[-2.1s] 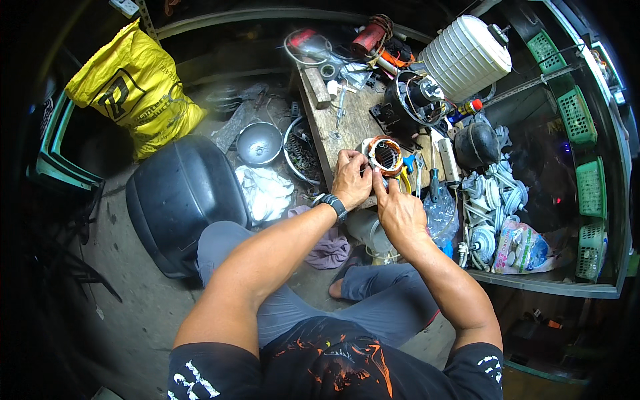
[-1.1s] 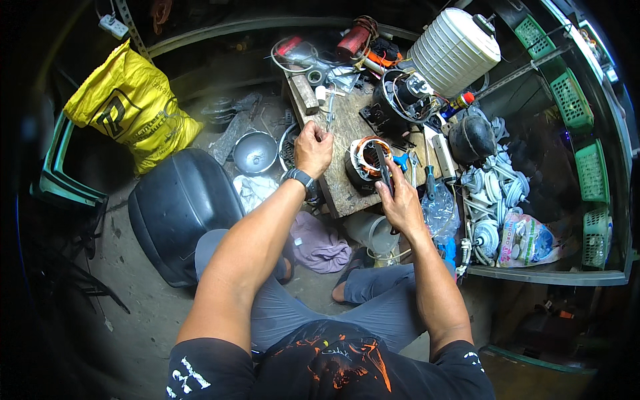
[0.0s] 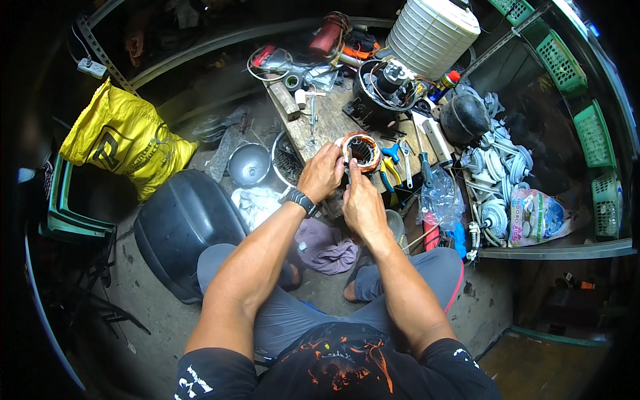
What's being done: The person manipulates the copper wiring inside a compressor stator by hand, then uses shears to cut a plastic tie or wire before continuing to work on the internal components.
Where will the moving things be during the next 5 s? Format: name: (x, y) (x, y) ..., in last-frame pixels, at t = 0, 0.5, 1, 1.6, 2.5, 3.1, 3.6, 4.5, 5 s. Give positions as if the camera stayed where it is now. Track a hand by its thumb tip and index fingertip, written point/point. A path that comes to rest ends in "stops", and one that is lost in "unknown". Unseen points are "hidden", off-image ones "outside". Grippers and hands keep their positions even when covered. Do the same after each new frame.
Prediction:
red utility knife: (350, 167) (349, 174) (350, 181) (391, 178) (374, 179) (336, 214) (326, 221) (329, 234) hidden
left hand: (342, 160)/(338, 157) (341, 163)/(338, 159) (338, 163)/(333, 159) (339, 164)/(352, 156) (356, 179)/(336, 174) (252, 133)/(242, 112) (356, 169)/(355, 162) (302, 136)/(292, 124) (352, 160)/(346, 158)
right hand: (350, 191)/(357, 162) (349, 196)/(356, 166) (353, 202)/(357, 172) (380, 186)/(392, 171) (363, 173)/(364, 175) (325, 214)/(330, 210) (326, 236)/(333, 220) (333, 239)/(332, 231) (377, 157)/(374, 148)

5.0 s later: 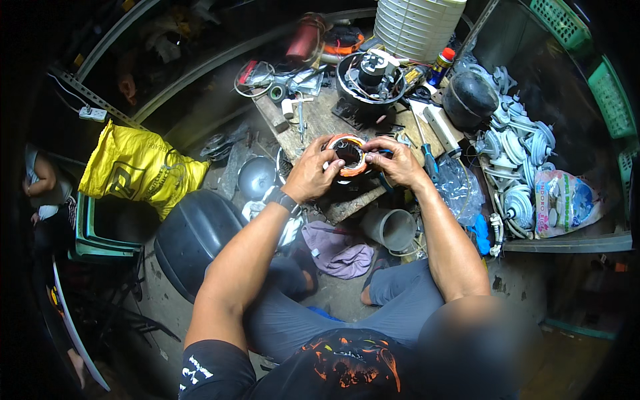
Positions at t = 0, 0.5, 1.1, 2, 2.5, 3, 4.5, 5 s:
left hand: (340, 164)/(335, 163) (344, 166)/(338, 165) (347, 162)/(336, 166) (349, 162)/(339, 167) (347, 162)/(339, 165) (351, 165)/(345, 163) (327, 164)/(324, 155) (243, 288)/(249, 286)
right hand: (367, 158)/(364, 148) (358, 171)/(359, 162) (357, 171)/(358, 162) (351, 160)/(354, 155) (363, 174)/(359, 161) (367, 158)/(365, 152) (366, 156)/(369, 142) (395, 165)/(398, 154)

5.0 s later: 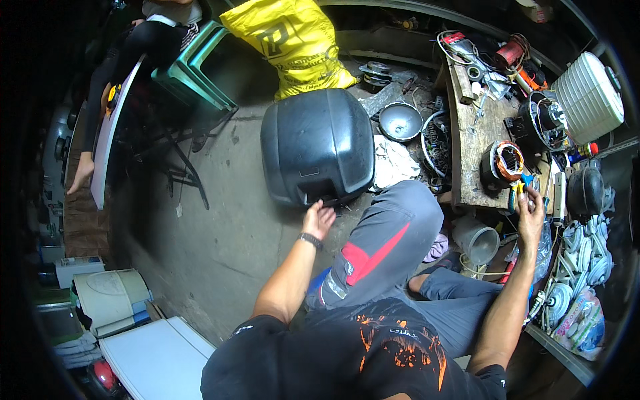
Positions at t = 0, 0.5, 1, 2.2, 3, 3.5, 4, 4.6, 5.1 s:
red utility knife: hidden hidden hidden (427, 219) hidden hidden hidden (425, 217) (455, 243)
blue-handled scissors: hidden hidden hidden hidden hidden (303, 129) (356, 132) (413, 140) (448, 150)
black plastic case with hinged lid: (317, 146) (308, 87) (293, 120) (323, 136) stops
left hand: (320, 201)/(324, 204) (281, 97)/(286, 101) (364, 168)/(360, 160) (324, 239)/(321, 244) (317, 249)/(311, 250) (342, 84)/(342, 89) (442, 75)/(434, 80) (458, 108)/(448, 111) (479, 133)/(469, 128)
right hand: (521, 194)/(525, 189) (431, 235)/(434, 230) (420, 236)/(426, 236) (377, 271)/(385, 275) (364, 272)/(360, 280) (399, 100)/(398, 99) (421, 50)/(426, 50) (430, 227)/(433, 223) (450, 251)/(455, 249)

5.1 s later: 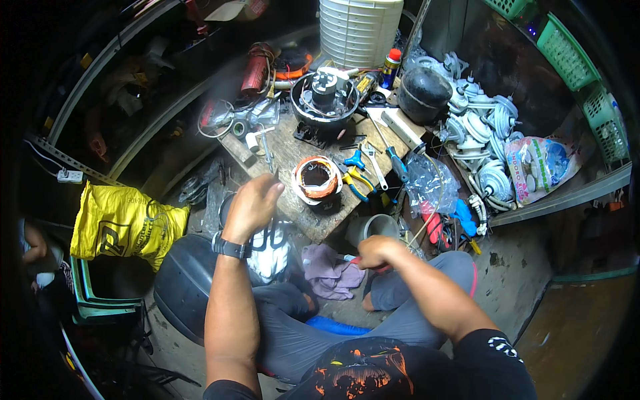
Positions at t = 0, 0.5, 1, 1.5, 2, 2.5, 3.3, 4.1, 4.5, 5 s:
copper-wound motor stator: (317, 183) (317, 183) (317, 183) (327, 175) (328, 175) (328, 175) (328, 176) (326, 178) stops
red utility knife: (360, 260) (393, 136) (399, 142) stops
blue-handled scissors: (269, 224) (315, 207) (339, 222) (359, 224) (362, 225) (361, 222) (348, 208) (368, 192) (355, 197) (355, 207)
left hand: (279, 185)/(270, 187) (313, 172)/(309, 179) (332, 187)/(326, 199) (327, 191)/(322, 189) (326, 186)/(320, 184) (324, 188)/(320, 185) (325, 188)/(322, 188) (319, 194)/(318, 182) (303, 181)/(304, 182) (295, 173)/(298, 176)
right hand: (362, 268)/(367, 260) (398, 141)/(402, 125) (341, 241)/(343, 206) (355, 229)/(348, 228) (357, 223)/(351, 230) (357, 220)/(352, 228) (336, 214)/(341, 212) (352, 195)/(363, 170) (343, 210)/(349, 190) (344, 217)/(347, 209)

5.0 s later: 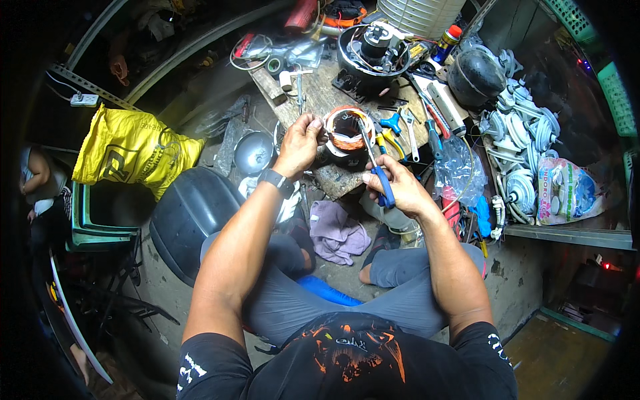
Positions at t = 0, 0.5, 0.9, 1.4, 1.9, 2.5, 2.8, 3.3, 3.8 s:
copper-wound motor stator: (348, 132) (353, 130) (357, 129) (365, 129) (349, 130) stops
blue-handled scissors: (377, 170) (385, 188) (396, 182) (381, 183) (386, 187) (381, 185) (369, 175) (366, 174) (381, 189)
left hand: (319, 121)/(321, 126) (349, 148)/(347, 142) (363, 148)/(350, 138) (373, 119)/(362, 118) (353, 146)/(350, 140) (340, 142)/(339, 139) (342, 142)/(341, 138) (343, 135)/(341, 132) (349, 151)/(345, 142)
right hand: (363, 179)/(367, 171) (378, 192)/(377, 193) (388, 181)/(385, 186) (372, 185)/(371, 191) (376, 186)/(374, 190) (372, 189)/(373, 193) (357, 178)/(362, 176) (353, 179)/(361, 172) (376, 187)/(370, 192)

